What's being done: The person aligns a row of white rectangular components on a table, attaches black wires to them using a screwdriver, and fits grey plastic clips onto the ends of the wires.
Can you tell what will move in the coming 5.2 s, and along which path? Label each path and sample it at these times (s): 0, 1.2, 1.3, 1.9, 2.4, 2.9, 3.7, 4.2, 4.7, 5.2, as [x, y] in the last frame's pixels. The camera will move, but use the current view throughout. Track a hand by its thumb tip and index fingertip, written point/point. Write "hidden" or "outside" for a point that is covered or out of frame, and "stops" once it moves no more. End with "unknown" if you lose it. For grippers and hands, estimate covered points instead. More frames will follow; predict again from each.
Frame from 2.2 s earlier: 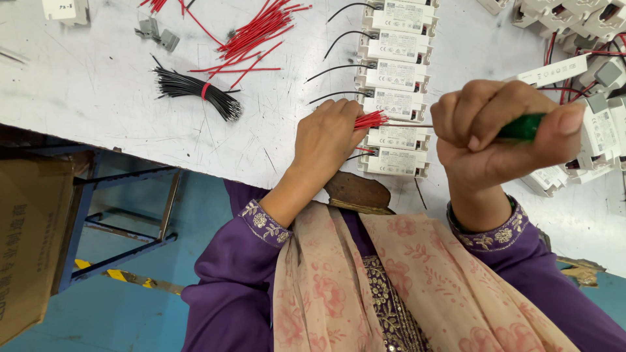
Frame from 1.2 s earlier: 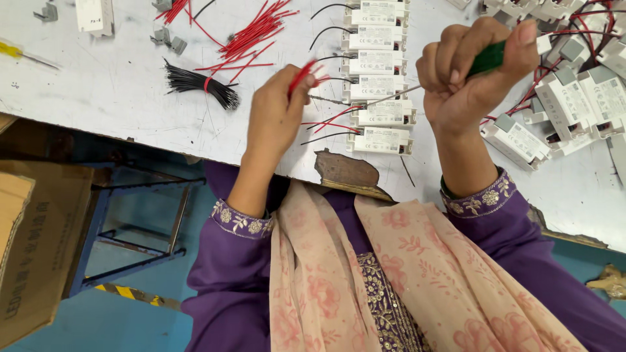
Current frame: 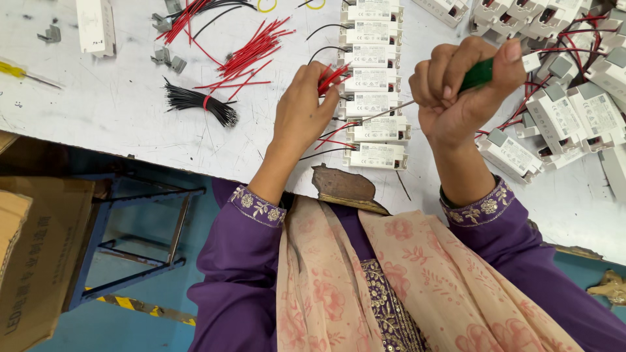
green-handled screwdriver: [438, 91] [469, 63] [458, 58] [433, 61] [433, 61] [429, 64] [423, 66] [454, 44] [437, 45] [431, 39]
small bunch of red wires: [331, 79] [335, 89] [336, 90] [341, 95] [343, 95] [345, 95] [346, 87] [299, 79] [342, 68] [341, 75]
left hand: [334, 89]/[328, 79] [338, 98]/[334, 93] [339, 99]/[334, 94] [345, 101]/[340, 95] [346, 103]/[340, 98] [344, 105]/[339, 94] [344, 103]/[336, 86] [303, 82]/[302, 90] [346, 72]/[338, 71] [342, 85]/[332, 84]
right hand: [524, 50]/[457, 97] [575, 16]/[484, 76] [565, 3]/[475, 67] [514, 10]/[447, 73] [520, 11]/[449, 73] [509, 15]/[442, 78] [497, 21]/[435, 77] [555, 6]/[471, 49] [530, 1]/[453, 48] outside/[444, 46]

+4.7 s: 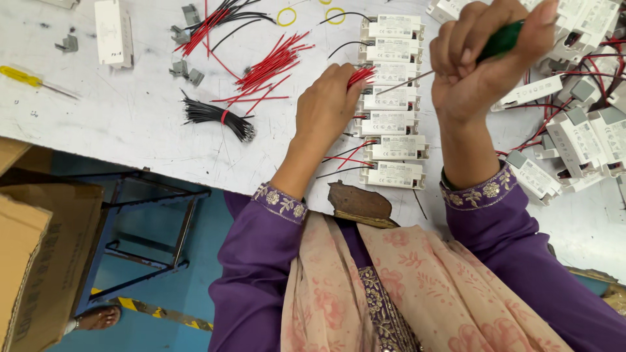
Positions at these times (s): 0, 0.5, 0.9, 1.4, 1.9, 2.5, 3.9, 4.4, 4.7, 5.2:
green-handled screwdriver: [460, 62] [454, 56] [443, 59] [433, 67] [469, 33] [451, 31] [432, 31] [451, 12] [448, 9] [445, 7]
small bunch of red wires: [358, 77] [355, 82] [357, 86] [363, 90] [318, 64] [347, 66] [352, 72] [368, 42] [360, 57] [356, 60]
left hand: [362, 81]/[353, 79] [357, 93]/[346, 91] [358, 95]/[347, 92] [362, 100]/[349, 97] [318, 71]/[311, 81] [353, 74]/[340, 73] [356, 78]/[345, 82] [365, 48]/[357, 48] [360, 63]/[356, 57] [358, 70]/[349, 60]
right hand: [560, 25]/[475, 64] [544, 10]/[466, 62] [522, 10]/[455, 65] [505, 19]/[444, 72] [566, 2]/[483, 38] outside/[463, 36] outside/[443, 39] outside/[464, 15] outside/[459, 10] outside/[456, 10]

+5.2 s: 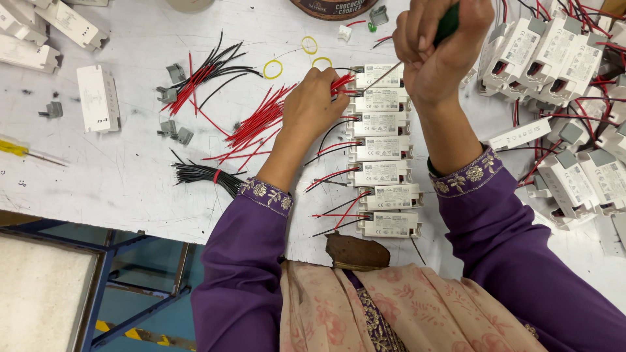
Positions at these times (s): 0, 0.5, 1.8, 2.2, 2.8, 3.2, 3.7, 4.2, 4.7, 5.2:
green-handled screwdriver: [423, 46] [415, 48] [427, 41] [444, 22] [439, 15] [435, 14] [439, 11] [433, 11] [420, 16] [528, 19]
small bunch of red wires: [340, 84] [341, 86] [340, 90] [328, 53] [351, 64] [351, 64] [354, 67] [356, 67] [362, 70] [290, 29]
left hand: [343, 95]/[334, 84] [341, 97]/[331, 87] [346, 93]/[336, 95] [328, 60]/[324, 57] [353, 73]/[343, 70] [353, 74]/[344, 70] [354, 75]/[345, 69] [355, 76]/[347, 70] [350, 73]/[349, 72] [295, 39]/[302, 50]
right hand: outside/[434, 47] [468, 0]/[424, 51] outside/[438, 42] outside/[467, 22] outside/[454, 11] outside/[453, 8] outside/[451, 7] outside/[442, 7] outside/[430, 14] outside/[563, 36]

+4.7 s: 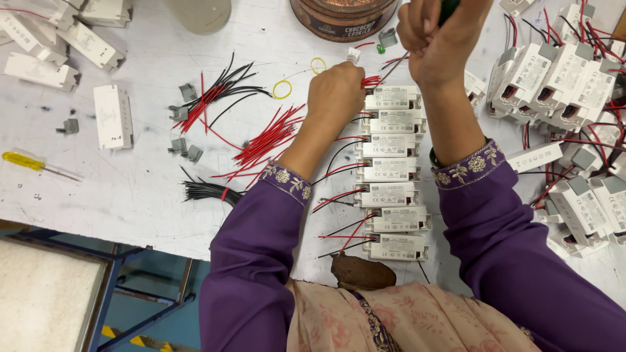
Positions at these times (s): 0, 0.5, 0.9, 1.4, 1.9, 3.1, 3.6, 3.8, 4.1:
green-handled screwdriver: [425, 34] [528, 47] [559, 139] [523, 200] [449, 175] stops
small bunch of red wires: [369, 82] [301, 41] [288, 96] [259, 116] stops
left hand: [357, 85]/[355, 83] [306, 50]/[312, 61] [283, 96]/[277, 90] [234, 133]/[227, 122] [156, 136]/[140, 126] outside unknown
right hand: outside/[436, 33] outside/[559, 58] outside [544, 155]/[523, 148] [452, 182]/[454, 166] unknown

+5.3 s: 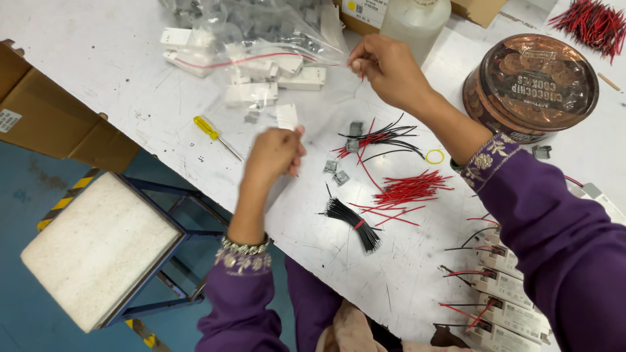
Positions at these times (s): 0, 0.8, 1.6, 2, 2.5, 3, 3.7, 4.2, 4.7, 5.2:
handful of grey plastic clips: hidden [289, 13] [309, 74] [380, 148] [355, 157] [415, 217] [400, 227] [462, 340] [447, 325] hidden
grey plastic clip: hidden hidden hidden hidden hidden hidden hidden [481, 335] [521, 325] [479, 327]
left hand: [297, 122]/[299, 147] [318, 51]/outside [306, 58]/[299, 46] [386, 162]/[386, 145] [367, 165]/[362, 151] [435, 226]/[427, 208] [394, 212]/[405, 206] [482, 321]/[481, 303] [468, 308]/[469, 316] [452, 322]/[449, 314]
right hand: [357, 63]/[355, 62] [363, 85]/[359, 83] [595, 138]/[587, 134] outside [586, 310]/[572, 306] [557, 319]/[544, 314] [525, 310]/[516, 306] [478, 344]/[486, 323] [522, 340]/[521, 315] [473, 338]/[479, 316]

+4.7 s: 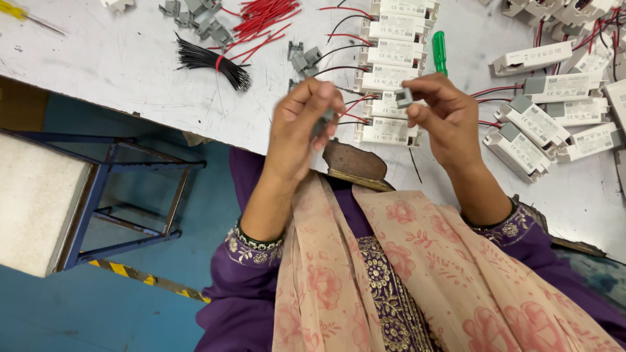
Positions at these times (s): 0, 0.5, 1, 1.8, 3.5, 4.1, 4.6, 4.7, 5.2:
handful of grey plastic clips: [323, 119] hidden hidden hidden [355, 146] hidden hidden hidden hidden
white rectangular LED driver: [389, 132] [389, 132] [378, 131] [384, 126] [621, 44] hidden hidden hidden hidden
white rectangular LED driver: [393, 106] [393, 106] [393, 106] [393, 106] [393, 106] [393, 106] [410, 98] [408, 101] [411, 95]
grey plastic clip: [404, 97] [380, 125] [374, 132] [377, 136] hidden hidden hidden hidden hidden
grey plastic clip: hidden hidden hidden hidden [360, 133] [390, 125] [395, 94] [389, 97] [388, 102]
left hand: [334, 91]/[344, 103] [355, 131]/[351, 125] [358, 133]/[353, 130] [356, 135]/[358, 126] [357, 141]/[363, 119] [390, 129]/[391, 118] [371, 106]/[368, 102] [372, 111]/[368, 104] [385, 111]/[380, 98]
right hand: [406, 110]/[404, 88] [377, 138]/[377, 114] [371, 143]/[370, 123] [373, 149]/[376, 118] [550, 42]/[580, 41] [395, 135]/[396, 110] [399, 104]/[393, 83] [397, 105]/[388, 85] [394, 113]/[389, 91]

